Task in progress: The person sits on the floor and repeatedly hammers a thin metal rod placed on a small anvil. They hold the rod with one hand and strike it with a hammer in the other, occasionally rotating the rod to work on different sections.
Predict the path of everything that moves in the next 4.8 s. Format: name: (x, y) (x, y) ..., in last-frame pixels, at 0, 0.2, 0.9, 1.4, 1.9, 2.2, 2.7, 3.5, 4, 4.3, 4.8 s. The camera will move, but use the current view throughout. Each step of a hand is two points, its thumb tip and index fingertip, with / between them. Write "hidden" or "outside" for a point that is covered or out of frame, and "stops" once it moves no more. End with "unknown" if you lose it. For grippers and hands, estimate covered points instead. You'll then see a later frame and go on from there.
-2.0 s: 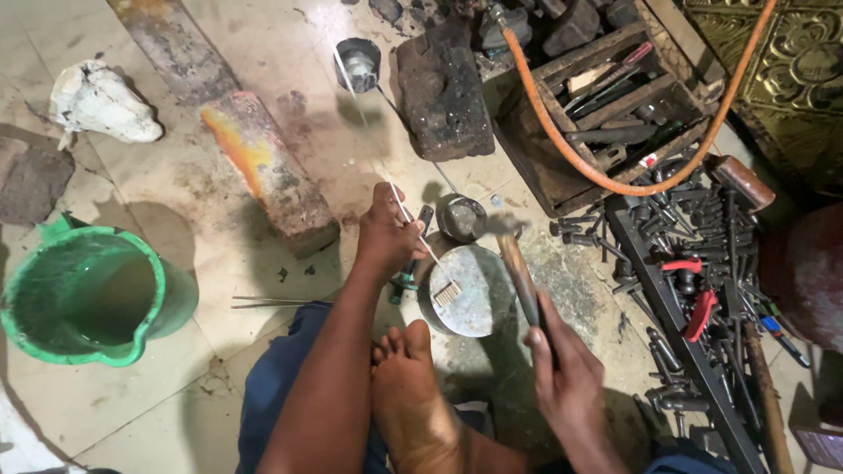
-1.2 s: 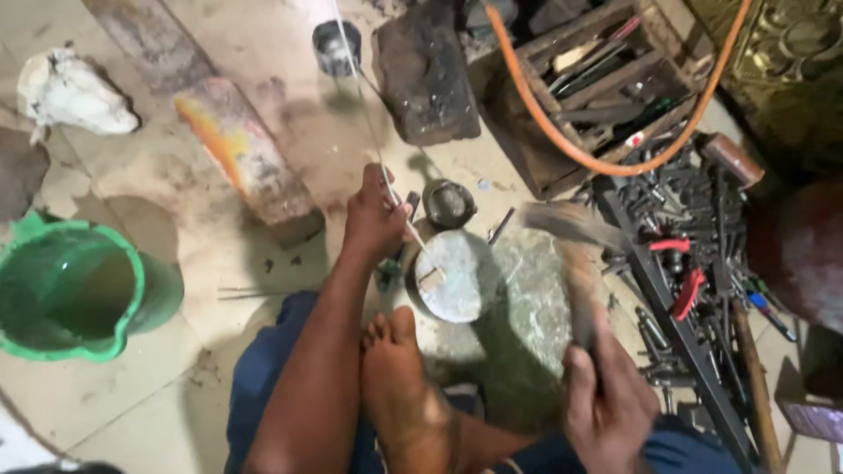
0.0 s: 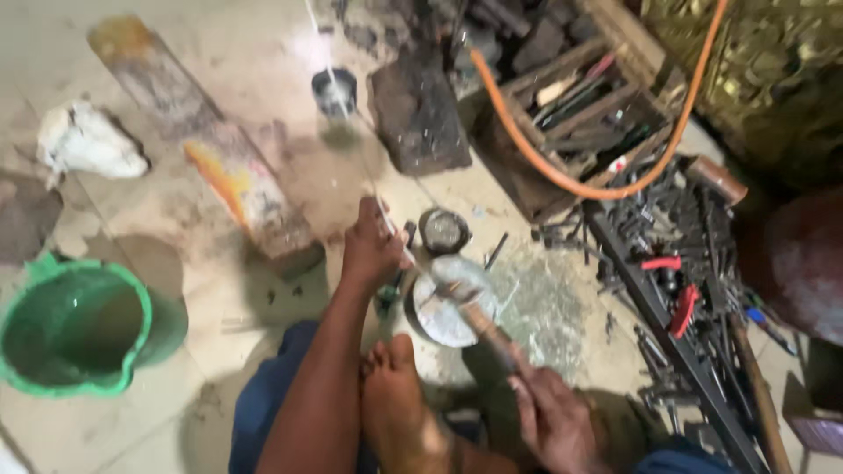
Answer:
wooden-handled hammer: (490, 332) (488, 323) (550, 346) (559, 362) stops
long thin metal rod: (361, 165) (367, 168) (464, 276) (527, 345) (604, 333) (601, 342) (598, 349) (562, 345) (440, 429) (287, 377) (436, 277)
small grooved metal block: (428, 305) (428, 305) (428, 305) (428, 305) (428, 305) (428, 305) (428, 305) (428, 305) (428, 305) (428, 292) (561, 307)
left hand: (403, 230)/(386, 207) (401, 237)/(385, 213) (452, 234)/(457, 195) (493, 303)/(527, 293) (604, 433)/(616, 401) (619, 436)/(629, 420) (622, 447)/(629, 430) (607, 451)/(620, 433) (390, 361)/(381, 325) (234, 355)/(228, 333) (390, 219)/(378, 210)
right hand: (517, 382)/(515, 347) (515, 377)/(516, 340) (564, 341)/(561, 333) (568, 392)/(564, 381) (620, 471)/(612, 447) outside/(597, 459) outside outside (506, 368)/(505, 339) (446, 307)/(429, 288) (555, 309)/(551, 299)

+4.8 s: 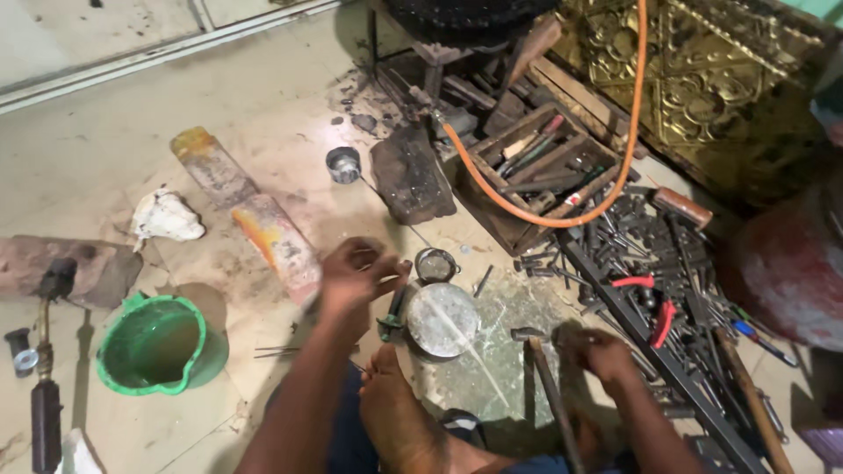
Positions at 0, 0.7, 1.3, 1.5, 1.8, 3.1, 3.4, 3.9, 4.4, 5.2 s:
wooden-handled hammer: (544, 373) (549, 360) (443, 325) (432, 320) (442, 324) (470, 338) (460, 341) (482, 344) (489, 353) (483, 337)
long thin metal rod: (432, 305) (426, 305) (424, 287) (428, 291) (431, 293) (401, 273) (401, 270) (403, 269) (386, 253) (434, 286)
left hand: (390, 259)/(380, 252) (421, 282)/(410, 286) (436, 284)/(426, 289) (435, 282)/(426, 287) (433, 278)/(422, 282) (401, 261)/(392, 267) (395, 252)/(385, 257) (393, 248)/(386, 253) (390, 246)/(380, 251) (434, 270)/(425, 272)
right hand: (561, 341)/(558, 333) (561, 378)/(557, 367) (523, 382)/(509, 343) (520, 371)/(512, 333) (529, 373)/(520, 337) (549, 391)/(542, 355) (553, 397)/(544, 362) (561, 398)/(556, 364) (567, 404)/(559, 369) (556, 390)/(558, 357)

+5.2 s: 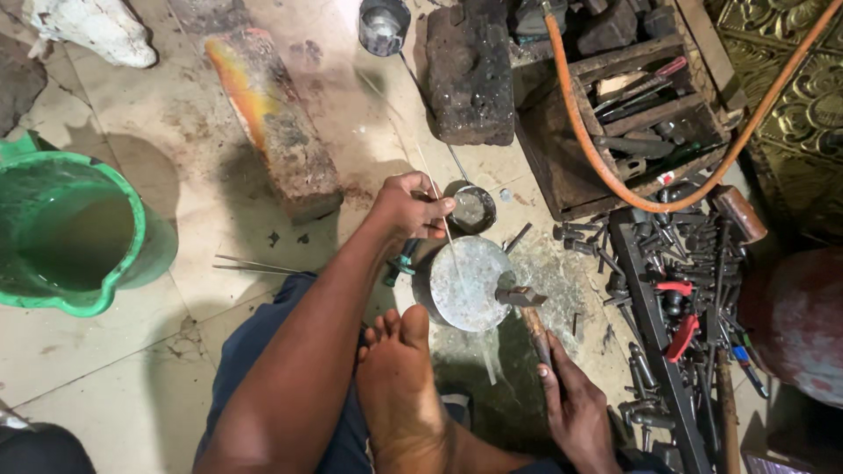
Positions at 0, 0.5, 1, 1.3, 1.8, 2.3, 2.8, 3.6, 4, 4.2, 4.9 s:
wooden-handled hammer: (537, 334) (533, 316) (511, 317) (496, 303) (503, 311) (513, 331) (528, 336) (540, 346) (546, 348) (540, 357) (573, 329)
long thin metal rod: (444, 221) (440, 206) (441, 207) (433, 193) (430, 193) (425, 189) (420, 186) (414, 178) (414, 172) (414, 171) (450, 217)
left hand: (451, 203)/(438, 201) (449, 198)/(442, 197) (447, 199)/(441, 193) (446, 203)/(440, 195) (442, 197)/(436, 189) (434, 189)/(429, 182) (428, 183)/(421, 175) (423, 171)/(414, 167) (422, 163)/(414, 157) (420, 163)/(414, 158) (451, 201)/(450, 188)
right hand: (545, 369)/(556, 336) (546, 359)/(558, 322) (531, 350)/(532, 313) (518, 346)/(517, 307) (526, 351)/(528, 322) (539, 374)/(544, 337) (542, 375)/(549, 337) (552, 380)/(559, 345) (556, 387)/(561, 353) (553, 394)/(557, 359) (578, 370)/(585, 341)

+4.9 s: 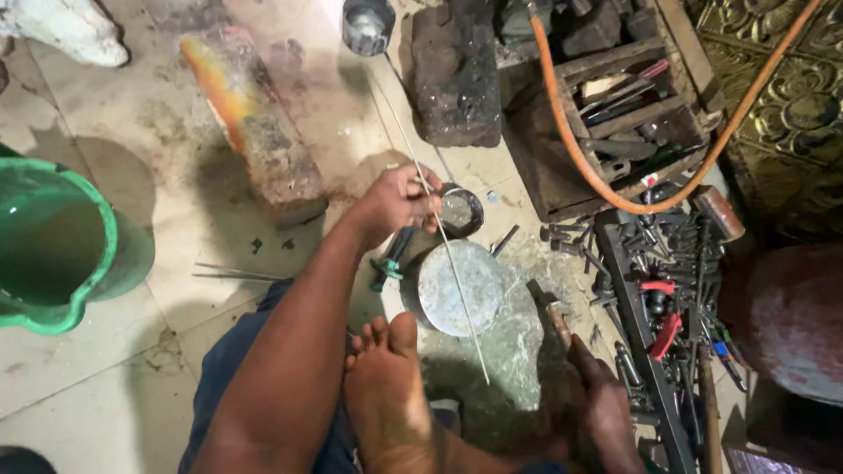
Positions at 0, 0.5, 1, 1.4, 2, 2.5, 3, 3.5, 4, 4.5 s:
wooden-handled hammer: (561, 329) (572, 338) (576, 324) (508, 312) (516, 326) (549, 329) (552, 337) (552, 337) (552, 337) (543, 324)
long thin metal rod: (437, 219) (435, 225) (439, 231) (438, 233) (427, 219) (433, 224) (446, 224) (464, 226) (427, 249) (426, 248)
left hand: (439, 203)/(438, 190) (439, 219)/(435, 212) (440, 222)/(437, 215) (441, 223)/(437, 216) (434, 216)/(429, 211) (435, 217)/(430, 211) (487, 219)/(489, 212) (497, 259)/(489, 261) (405, 202)/(394, 188) (416, 210)/(404, 209)
right hand: (566, 368)/(572, 340) (563, 349)/(582, 336) (553, 337)/(575, 309) (515, 338)/(524, 307) (508, 346)/(519, 314) (539, 345)/(549, 320) (556, 355)/(573, 329) (524, 338)/(514, 327) (474, 328)/(460, 340) (528, 340)/(539, 321)

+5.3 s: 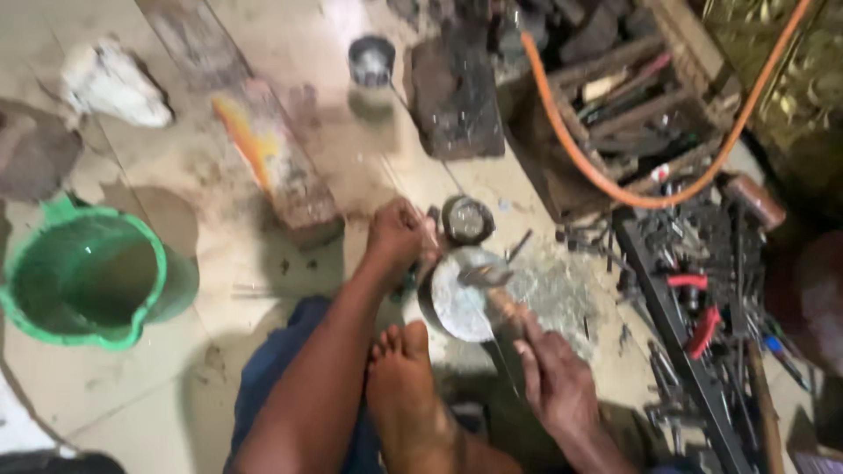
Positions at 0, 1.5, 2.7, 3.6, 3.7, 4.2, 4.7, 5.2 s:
wooden-handled hammer: (512, 316) (542, 347) (536, 325) (525, 339) (539, 334) (560, 341) (551, 329) (509, 321)
long thin metal rod: (445, 258) (407, 222) (417, 222) (390, 199) (391, 197) (387, 185) (436, 234) (436, 235)
left hand: (430, 222)/(418, 227) (405, 199)/(399, 202) (416, 211)/(411, 208) (408, 205)/(401, 199) (406, 201)/(399, 195) (403, 200)/(397, 192) (436, 229)/(432, 225) (436, 232)/(431, 227)
right hand: (521, 349)/(526, 315) (544, 373)/(553, 339) (535, 354)/(541, 320) (537, 368)/(541, 353) (545, 373)/(552, 339) (574, 370)/(586, 342) (560, 361)/(568, 327) (523, 357)/(529, 321)

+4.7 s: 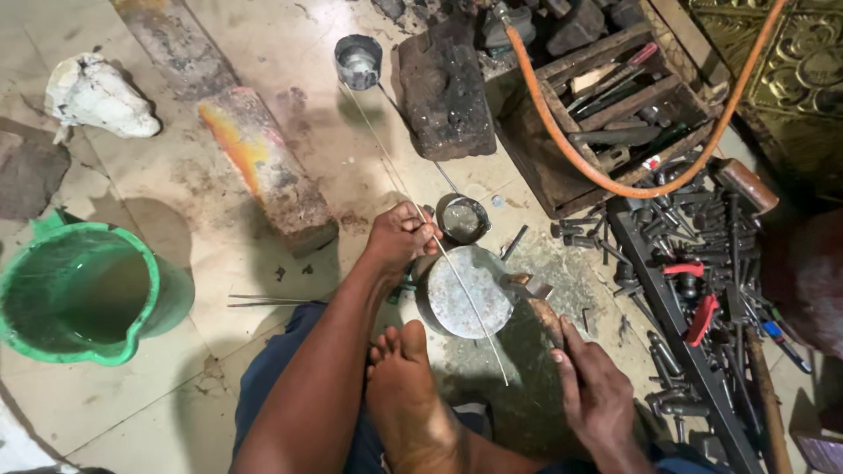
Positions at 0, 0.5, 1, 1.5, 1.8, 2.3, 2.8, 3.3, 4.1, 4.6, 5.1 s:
wooden-handled hammer: (549, 324) (505, 318) (513, 312) (520, 336) (534, 334) (537, 343) (541, 348) (573, 340) (538, 314) (540, 335) (560, 320)
long thin metal rod: (432, 233) (432, 234) (437, 238) (431, 232) (408, 203) (385, 202) (388, 202) (400, 196) (431, 236) stops
left hand: (431, 228)/(428, 224) (431, 231)/(426, 226) (439, 233)/(435, 228) (433, 228)/(429, 222) (411, 214)/(411, 208) (387, 190)/(383, 191) (394, 195)/(390, 191) (401, 185)/(398, 188) (430, 223)/(423, 229) (430, 223)/(413, 227) (431, 218)/(417, 225)
right hand: (560, 355)/(567, 321) (524, 352)/(528, 316) (532, 346)/(539, 313) (538, 369)/(540, 333) (547, 369)/(549, 337) (555, 377)/(556, 352) (555, 380)/(557, 347) (579, 367)/(585, 333) (534, 344)/(541, 313) (539, 368)/(543, 332) (573, 347)/(580, 321)

